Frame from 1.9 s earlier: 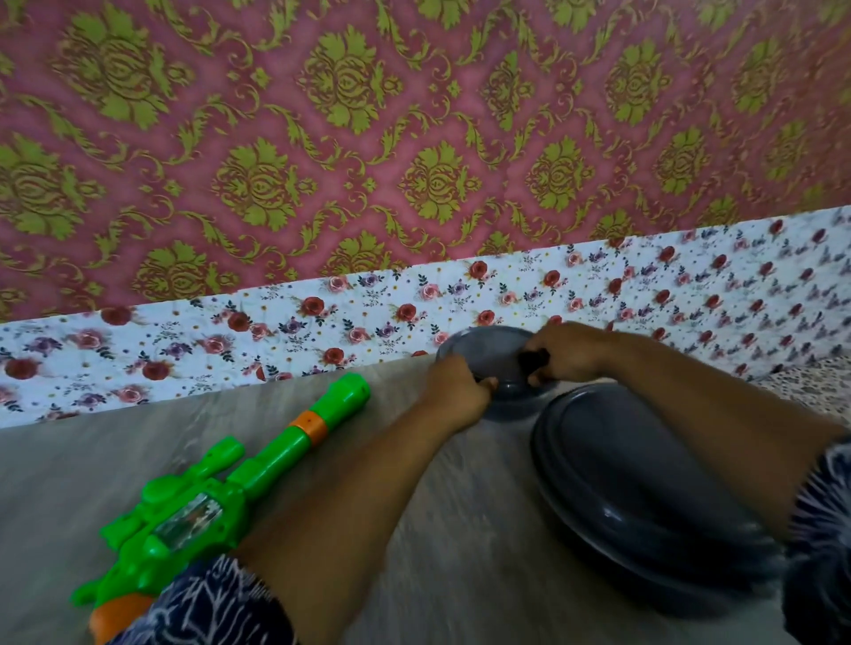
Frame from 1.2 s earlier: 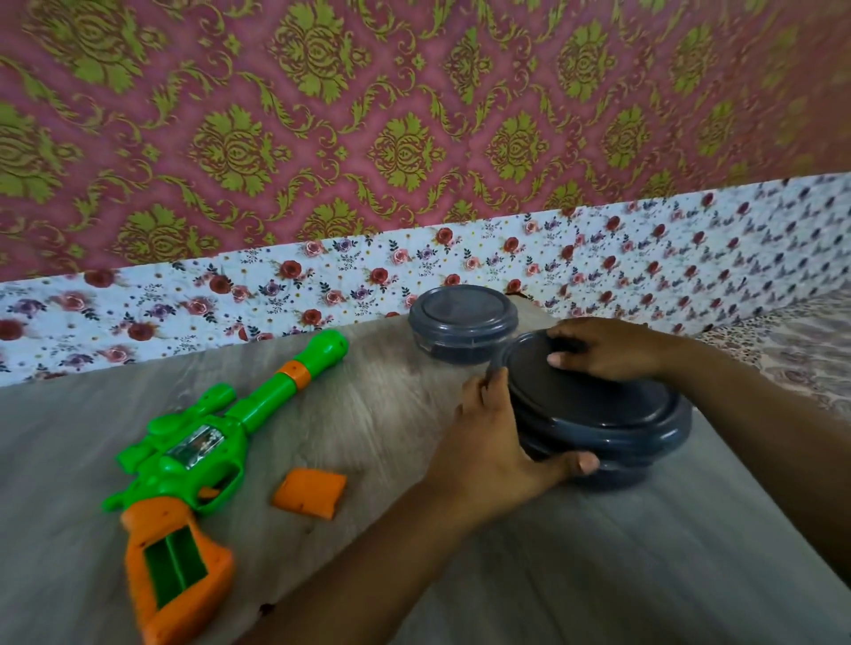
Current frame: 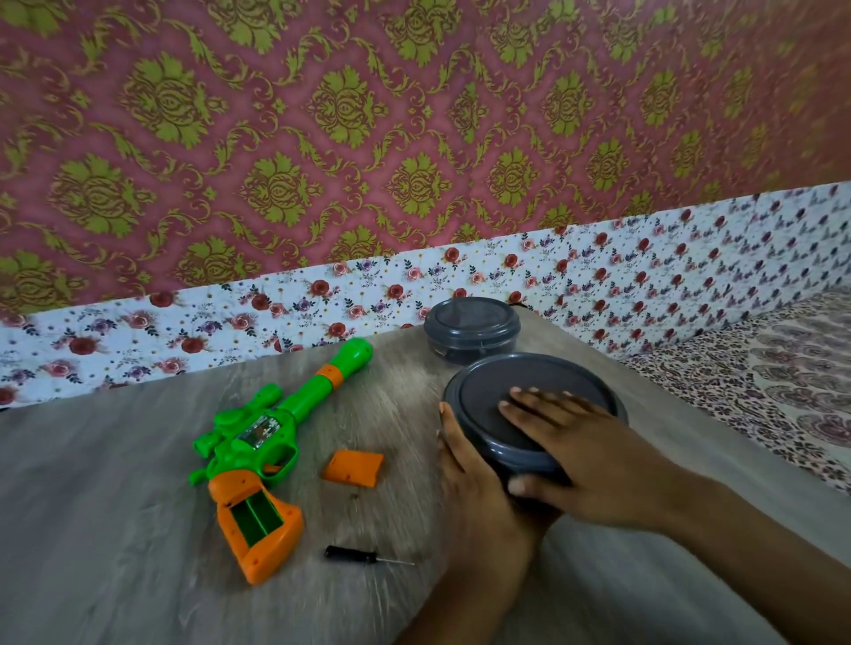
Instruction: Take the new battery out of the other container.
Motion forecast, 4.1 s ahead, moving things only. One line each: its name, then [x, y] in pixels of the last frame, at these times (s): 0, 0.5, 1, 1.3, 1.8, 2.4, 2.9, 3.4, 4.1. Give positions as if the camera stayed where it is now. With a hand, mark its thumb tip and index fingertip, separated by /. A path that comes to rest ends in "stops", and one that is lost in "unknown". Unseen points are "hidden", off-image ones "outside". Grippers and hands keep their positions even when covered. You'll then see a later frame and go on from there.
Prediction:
large round grey lid: [533, 403] [534, 401] [525, 383] [535, 371] [536, 365] [529, 362] [547, 363] stops
left hand: [580, 487]/[445, 395] [558, 477]/[446, 390] [579, 498]/[443, 388] [564, 492]/[443, 394] [568, 495]/[451, 402] [549, 440]/[483, 381] [513, 442]/[493, 479] stops
right hand: [505, 471]/[496, 396] [511, 457]/[525, 432] [506, 417]/[525, 397] [524, 392]/[528, 355] [547, 379]/[541, 357] [547, 392]/[532, 395] [521, 414]/[514, 398] [519, 410]/[520, 413] [516, 428]/[508, 403]

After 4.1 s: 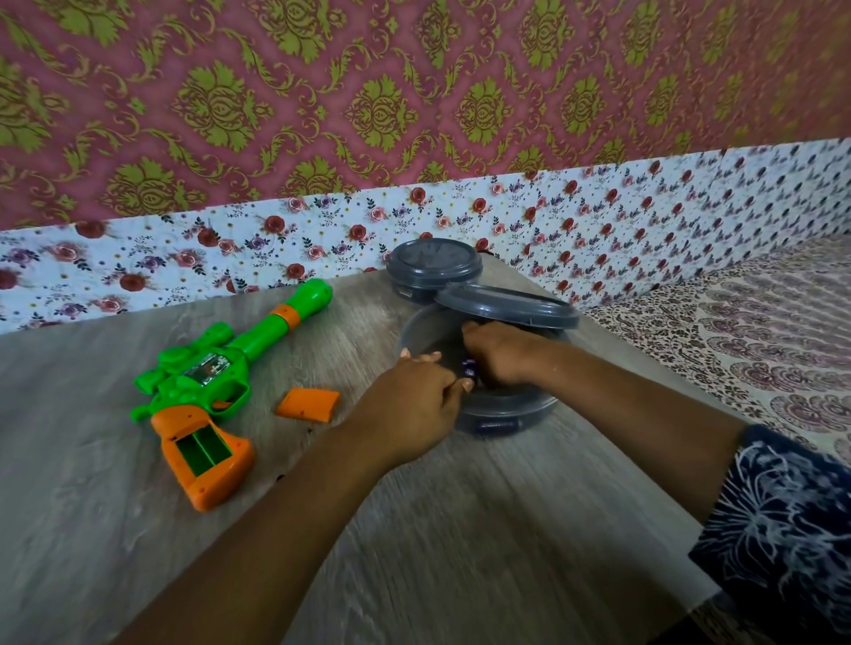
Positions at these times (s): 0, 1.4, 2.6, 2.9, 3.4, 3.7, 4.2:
left hand: [469, 376]/[446, 409] [523, 397]/[510, 404] [333, 374]/[343, 370] [349, 415]/[361, 408] [345, 411]/[365, 385] [342, 411]/[360, 376] [445, 415]/[406, 331]
right hand: [471, 368]/[465, 344] [518, 357]/[508, 347] [349, 381]/[352, 389] [367, 403]/[365, 397] [371, 423]/[363, 411] [386, 420]/[370, 433] [503, 335]/[504, 299]

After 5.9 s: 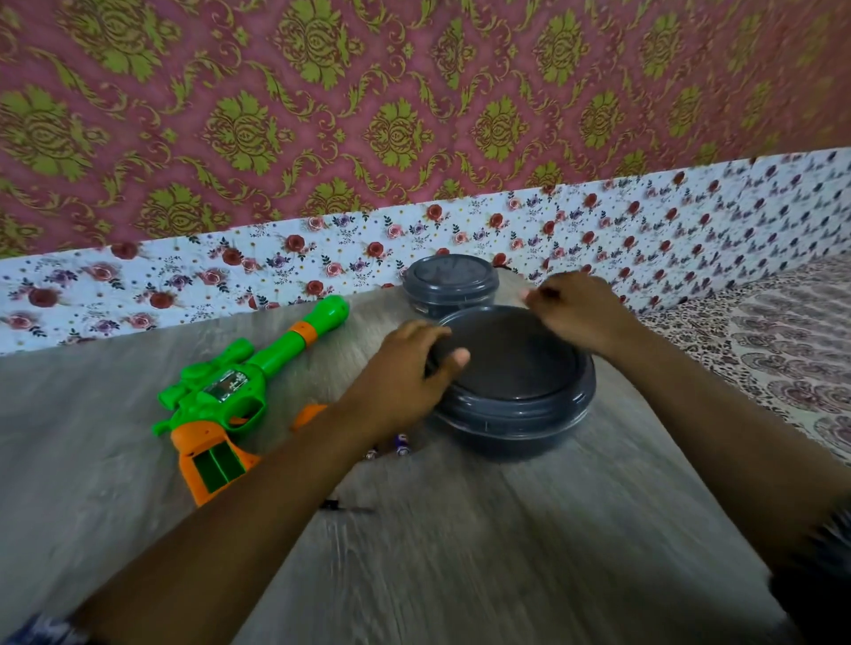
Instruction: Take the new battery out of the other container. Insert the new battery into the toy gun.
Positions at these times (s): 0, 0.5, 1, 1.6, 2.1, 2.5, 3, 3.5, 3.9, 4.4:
large round grey container: [511, 415] [508, 425] [509, 430] [515, 417] [521, 398] [521, 379] [532, 365] stops
large round grey lid: [509, 359] [506, 370] [508, 373] [509, 366] [515, 347] [516, 334] [526, 327] stops
green and orange toy gun: [226, 387] [226, 387] [226, 387] [226, 387] [226, 387] [226, 387] [236, 385] [229, 384] [206, 379] [248, 350]
purple AA battery: [402, 443] [402, 443] [402, 443] [402, 443] [402, 443] [402, 443] [402, 431] [396, 423] [355, 390] [206, 435]
left hand: [473, 349]/[454, 330] [435, 324]/[442, 344] [437, 326]/[429, 342] [443, 329]/[451, 316] [461, 325]/[455, 330] [478, 328]/[465, 340] [257, 404]/[226, 387] [244, 426]/[213, 439] [193, 422]/[177, 452] [168, 395]/[202, 402]
right hand: [519, 288]/[543, 320] [502, 300]/[531, 310] [500, 300]/[528, 309] [484, 330]/[493, 302] [489, 322]/[497, 292] [507, 285]/[512, 295] [396, 425]/[425, 420] [392, 429]/[405, 431] [365, 384]/[349, 393] [216, 425]/[233, 418]

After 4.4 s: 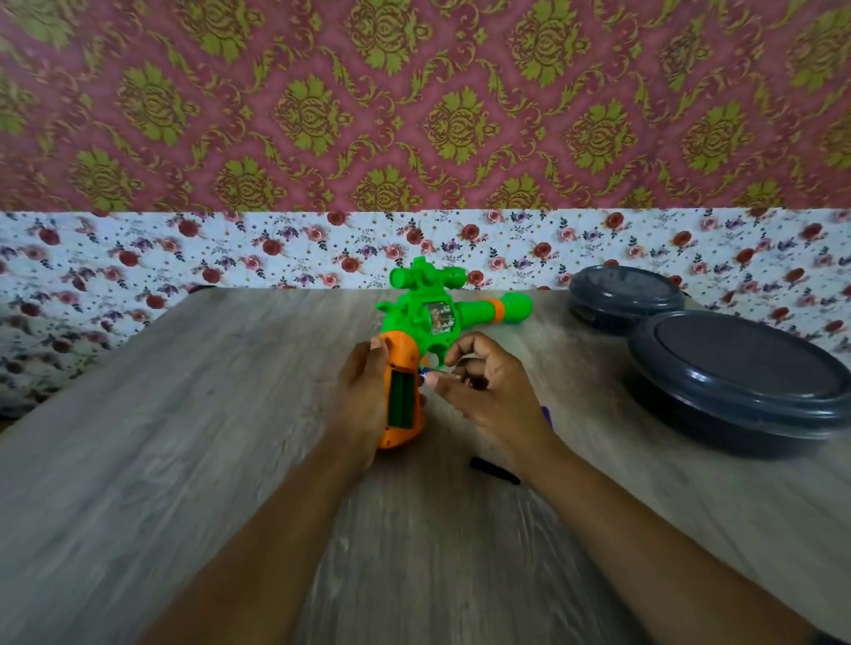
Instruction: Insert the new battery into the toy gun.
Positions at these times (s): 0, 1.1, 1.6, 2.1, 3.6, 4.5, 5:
purple AA battery: [424, 379] [420, 391] [407, 400] [409, 401] [409, 386] [406, 379] hidden
purple AA battery: [547, 418] [547, 418] [547, 418] hidden [411, 437] hidden hidden
left hand: [388, 339]/[403, 353] [379, 336]/[394, 334] [381, 338]/[403, 351] [384, 339]/[405, 351] [365, 323]/[395, 336] [360, 324]/[401, 341] [371, 326]/[421, 357]
right hand: [428, 374]/[446, 371] [439, 381]/[422, 375] [439, 403]/[405, 383] [474, 370]/[440, 357] [405, 449]/[389, 409] [418, 422]/[416, 428] [416, 411]/[413, 381]

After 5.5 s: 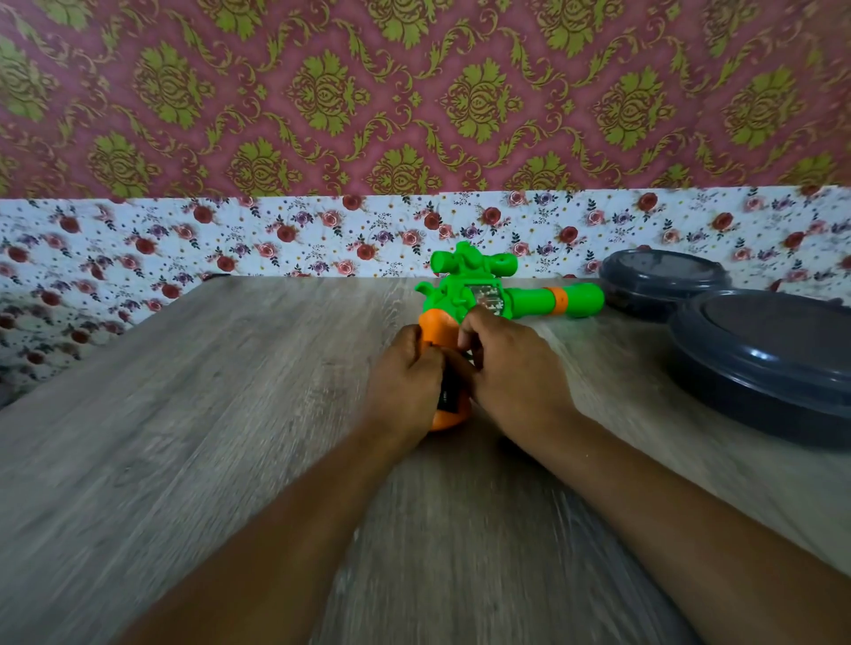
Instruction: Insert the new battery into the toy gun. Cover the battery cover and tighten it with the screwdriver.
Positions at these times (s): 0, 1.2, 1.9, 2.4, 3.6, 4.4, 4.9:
green and orange toy gun: [481, 299] [473, 301] [472, 302] [470, 302] [463, 300] stops
orange battery cover: hidden hidden hidden hidden [519, 385] [550, 392] [443, 386]
purple AA battery: hidden [497, 368] [464, 387] hidden [424, 378] [422, 379] hidden
left hand: [442, 351]/[450, 352] [430, 341]/[438, 334] [433, 345]/[436, 350] [430, 351]/[438, 353] [404, 333]/[444, 343] [402, 335]/[442, 344] [408, 327]/[445, 352]
right hand: [444, 346]/[456, 338] [492, 400]/[485, 347] [457, 393]/[463, 382] [441, 395]/[436, 396] [504, 368]/[479, 354] [550, 400]/[536, 372] [441, 400]/[430, 351]

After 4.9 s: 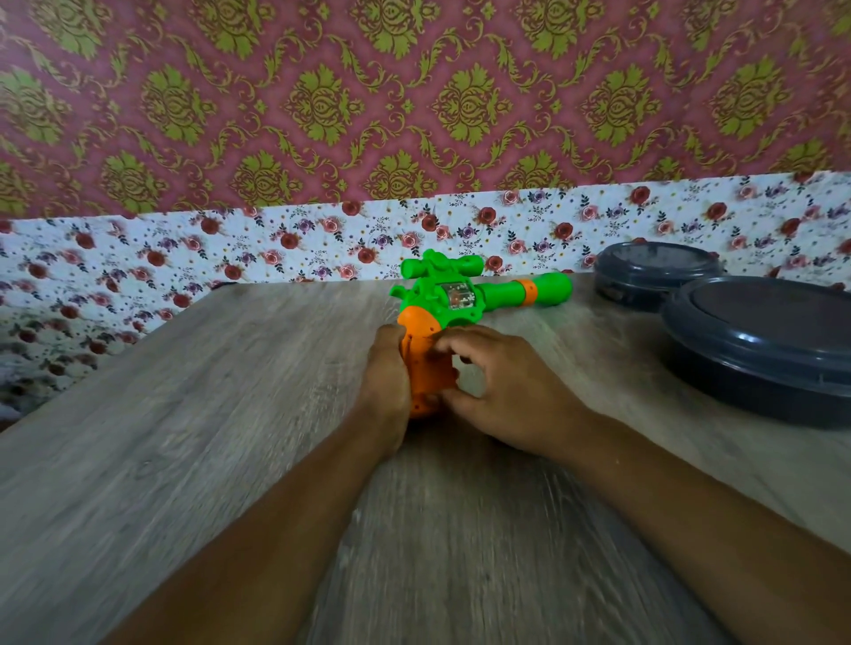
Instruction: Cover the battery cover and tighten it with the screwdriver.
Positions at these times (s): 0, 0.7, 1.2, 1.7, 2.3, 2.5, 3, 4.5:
green and orange toy gun: [455, 295] [463, 291] [466, 290] [456, 291] [454, 291] [454, 291] [453, 286] [488, 287]
orange battery cover: [429, 371] [424, 365] [428, 364] [423, 358] [417, 362] [416, 360] [424, 356] [448, 366]
left hand: [404, 323]/[439, 346] [406, 326]/[445, 332] [408, 324]/[434, 317] [401, 326]/[425, 321] [393, 327]/[435, 333] [393, 324]/[434, 330] [408, 317]/[426, 318] [419, 315]/[446, 311]
right hand: [435, 390]/[424, 345] [436, 379]/[423, 340] [480, 336]/[473, 338] [477, 359]/[460, 345] [433, 397]/[409, 368] [434, 389]/[408, 349] [459, 374]/[441, 347] [437, 364]/[438, 360]

